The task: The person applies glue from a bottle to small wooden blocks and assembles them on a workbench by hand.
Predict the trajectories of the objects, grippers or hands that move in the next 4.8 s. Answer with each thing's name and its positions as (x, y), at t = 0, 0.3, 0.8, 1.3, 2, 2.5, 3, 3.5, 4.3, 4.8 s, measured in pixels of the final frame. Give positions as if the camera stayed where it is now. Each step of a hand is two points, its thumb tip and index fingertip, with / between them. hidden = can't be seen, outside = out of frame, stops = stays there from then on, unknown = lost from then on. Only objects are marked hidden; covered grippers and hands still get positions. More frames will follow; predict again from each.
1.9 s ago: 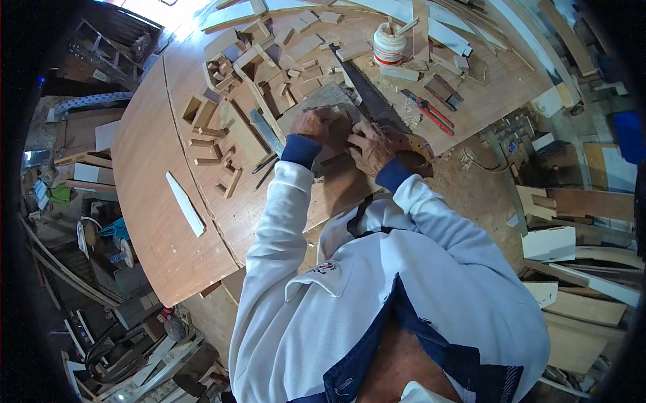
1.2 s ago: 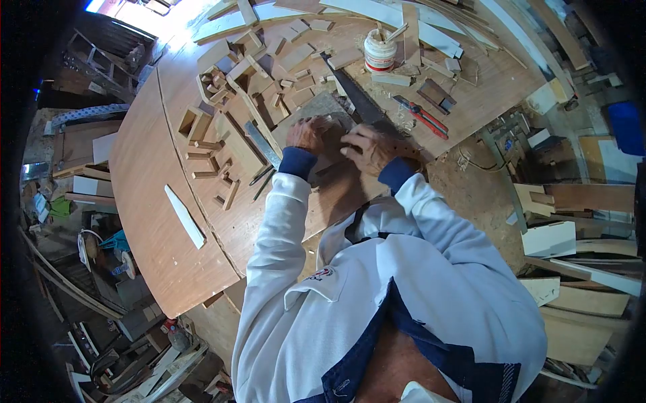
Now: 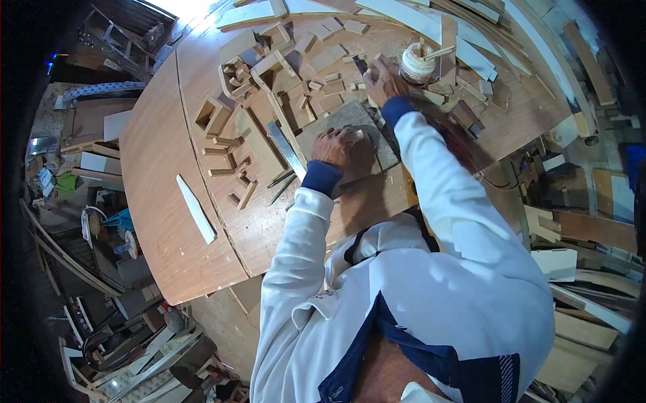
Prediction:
short plain wooden block: (373, 73) (381, 87) (390, 113) (414, 110) stops
short white-faced wooden block: (432, 97) (432, 97) (432, 97) (432, 97) (426, 99) (388, 134) (373, 146) (372, 142) (400, 128) (432, 101)
left hand: (347, 144)/(351, 133) (351, 143)/(353, 134) (348, 142)/(350, 134) (347, 142)/(349, 126) (351, 144)/(351, 130) (354, 144)/(352, 131) (352, 144)/(355, 134) (352, 146)/(355, 136) (352, 144)/(351, 133) (348, 146)/(346, 117)
right hand: (369, 77)/(373, 68) (383, 110)/(387, 95) (396, 133)/(400, 118) (426, 126)/(431, 115) (440, 108)/(439, 97) (396, 149)/(404, 145) (371, 163)/(382, 151) (366, 156)/(386, 126) (399, 139)/(409, 118) (437, 107)/(444, 102)

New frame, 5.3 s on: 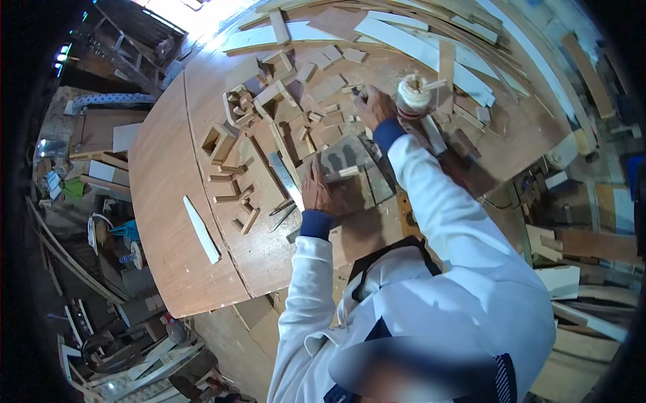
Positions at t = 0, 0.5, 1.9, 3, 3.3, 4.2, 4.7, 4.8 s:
small wooden offcut: (306, 73) (306, 73) hidden (378, 154) (366, 114) stops
left hand: (342, 188)/(317, 152) (338, 187)/(313, 153) (317, 195)/(302, 159) (330, 190)/(308, 163) (326, 193)/(309, 164) (313, 197)/(288, 163) (402, 203)/(398, 166) (427, 194)/(421, 157)
right hand: (357, 97)/(364, 96) (326, 75)/(318, 57) (308, 96)/(310, 81) (379, 156)/(382, 153) (362, 120)/(368, 110) (414, 160)/(413, 159) (450, 120)/(456, 115) (446, 111)/(457, 102)

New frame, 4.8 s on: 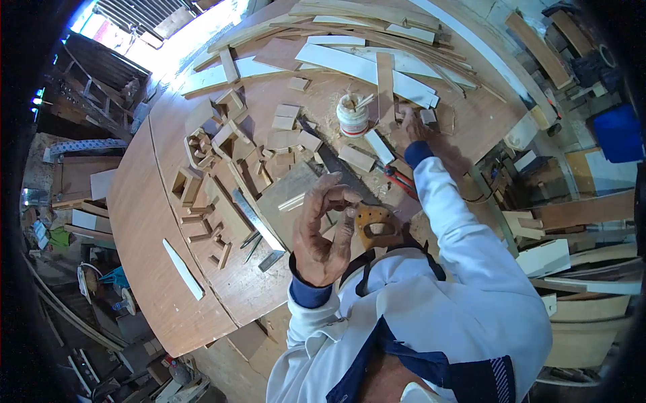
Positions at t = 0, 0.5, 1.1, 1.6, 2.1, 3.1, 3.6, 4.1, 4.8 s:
long narrow wooden slat: hidden hidden (362, 22) (355, 11) (377, 15) (376, 178) (352, 208) (355, 218) (407, 202)
left hand: (351, 211)/(338, 179) (404, 178)/(400, 158) (410, 181)/(404, 164) (419, 114)/(415, 105) (429, 111)/(424, 104) (392, 204)/(382, 189) (362, 237)/(340, 219) (312, 237)/(282, 225) (318, 235)/(281, 222)
right hand: (390, 121)/(400, 110) (377, 105)/(388, 85) (381, 39)/(386, 39) (388, 21)/(392, 3) (416, 35)/(414, 32) (435, 227)/(422, 229) (388, 259)/(390, 241) (386, 269)/(388, 252) (422, 254)/(420, 258)

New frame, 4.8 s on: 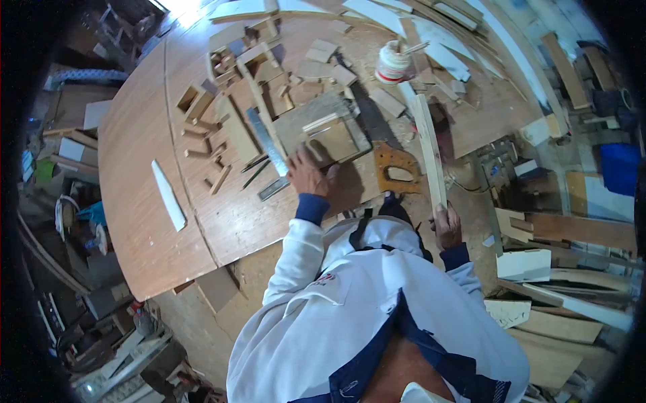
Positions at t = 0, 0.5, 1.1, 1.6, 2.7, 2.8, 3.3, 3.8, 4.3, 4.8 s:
long narrow wooden slat: (431, 153) (453, 77) (442, 67) (442, 68) (443, 66) (436, 65) (417, 79) stops
left hand: (336, 167)/(300, 144) (311, 166)/(287, 149) (255, 138)/(223, 141) (247, 137)/(225, 139) (246, 148)/(217, 142) (249, 137)/(219, 132) (338, 115)/(317, 94) (343, 115)/(328, 94) (358, 117)/(347, 93) (373, 125)/(362, 102)
right hand: (440, 206)/(435, 211) (460, 113)/(469, 111) (451, 98)/(462, 90) (449, 101)/(465, 89) (457, 109)/(467, 96) (452, 107)/(461, 93) (440, 82)/(447, 74) (445, 73)/(443, 52) (454, 74)/(448, 56) (463, 50)/(473, 39)

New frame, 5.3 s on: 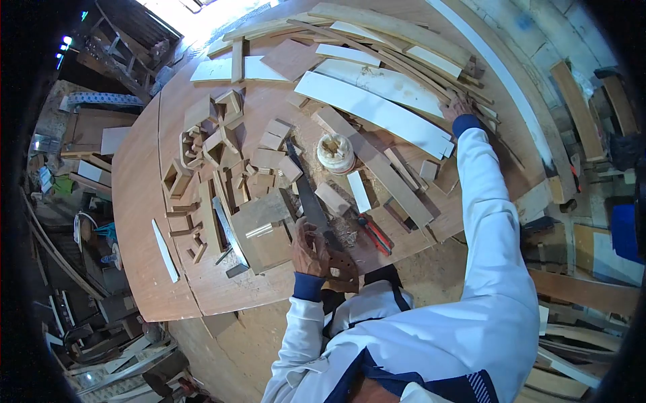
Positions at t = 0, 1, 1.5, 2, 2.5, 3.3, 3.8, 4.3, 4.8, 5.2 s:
long wide plywood plank: (394, 25) (384, 20) (415, 15) (416, 25) (387, 66) (394, 60) stops
medium white-faced board: (402, 46) (402, 46) (402, 46) (402, 46) (402, 46) (404, 55) (414, 52) stops
short plywood panel: hidden hidden hidden hidden hidden hidden (434, 49) (428, 53) (429, 67) (427, 75)
left hand: (321, 236)/(306, 218) (327, 238)/(313, 217) (338, 233)/(327, 216) (346, 226)/(337, 210) (351, 226)/(342, 208) (353, 226)/(345, 210) (366, 222)/(358, 206) (373, 218)/(368, 205) (381, 218)/(376, 204) (384, 214)/(383, 197)
right hand: (442, 101)/(448, 86) (441, 65)/(455, 36) (428, 55)/(447, 42) (439, 71)/(448, 51) (425, 116)/(434, 90) (435, 92)/(444, 95) (440, 56)/(450, 50) (431, 57)/(441, 57) (441, 73)/(444, 70) (452, 71)/(458, 74)

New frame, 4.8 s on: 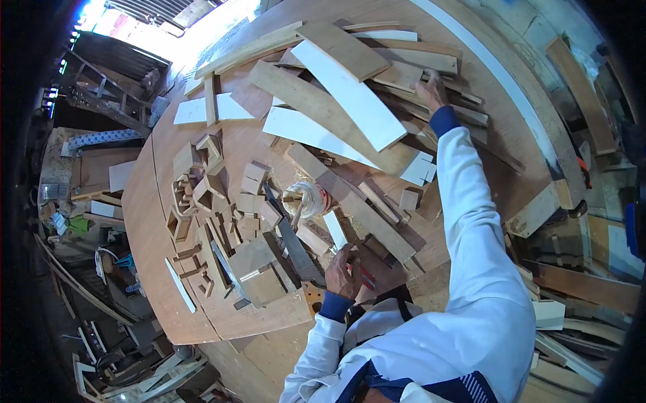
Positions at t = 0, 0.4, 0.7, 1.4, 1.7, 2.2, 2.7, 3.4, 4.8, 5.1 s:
thick wooden plank: (416, 58) (416, 58) (416, 58) (411, 61) (411, 61) (415, 66) (415, 112) (403, 117) stops
thin brown wooden strip: (412, 45) (412, 45) (412, 45) (412, 45) (412, 45) (412, 45) (412, 45) (412, 45) (397, 57) hidden
left hand: (357, 260)/(351, 247) (360, 255)/(357, 239) (362, 257)/(359, 240) (385, 210)/(380, 185) (388, 187)/(377, 152) stops
right hand: (414, 81)/(420, 75) (427, 77)/(436, 77) (451, 69)/(451, 54) (446, 68)/(449, 63) (442, 76)/(447, 72) (449, 108)/(451, 96) (465, 141)/(463, 137) (431, 65)/(443, 42) (424, 74)/(426, 61) (383, 45)/(391, 30)

